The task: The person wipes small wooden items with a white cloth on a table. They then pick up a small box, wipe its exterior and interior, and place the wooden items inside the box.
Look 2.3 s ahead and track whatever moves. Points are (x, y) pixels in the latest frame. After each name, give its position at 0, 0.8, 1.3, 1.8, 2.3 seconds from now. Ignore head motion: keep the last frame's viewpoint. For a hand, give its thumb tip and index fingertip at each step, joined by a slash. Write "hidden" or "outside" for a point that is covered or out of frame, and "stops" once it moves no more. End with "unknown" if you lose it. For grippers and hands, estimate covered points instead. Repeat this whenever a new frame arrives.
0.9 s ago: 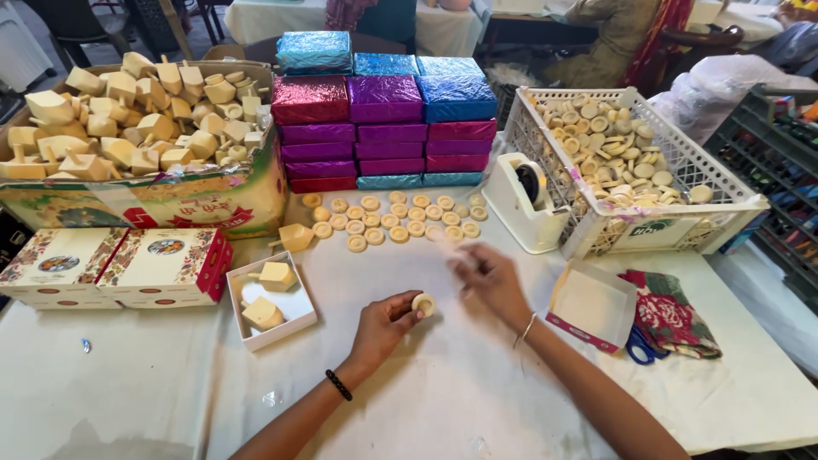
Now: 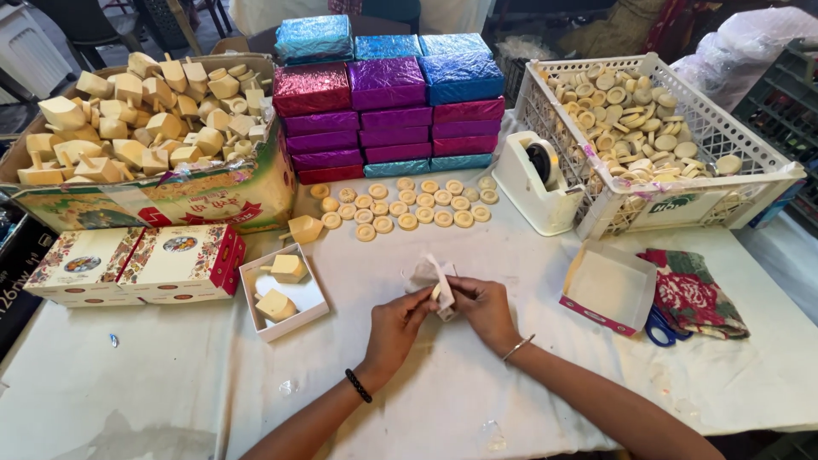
right hand: (450, 289)/(441, 278) (449, 294)/(444, 278) (450, 293)/(442, 278) (448, 307)/(443, 286) (447, 297)/(442, 280)

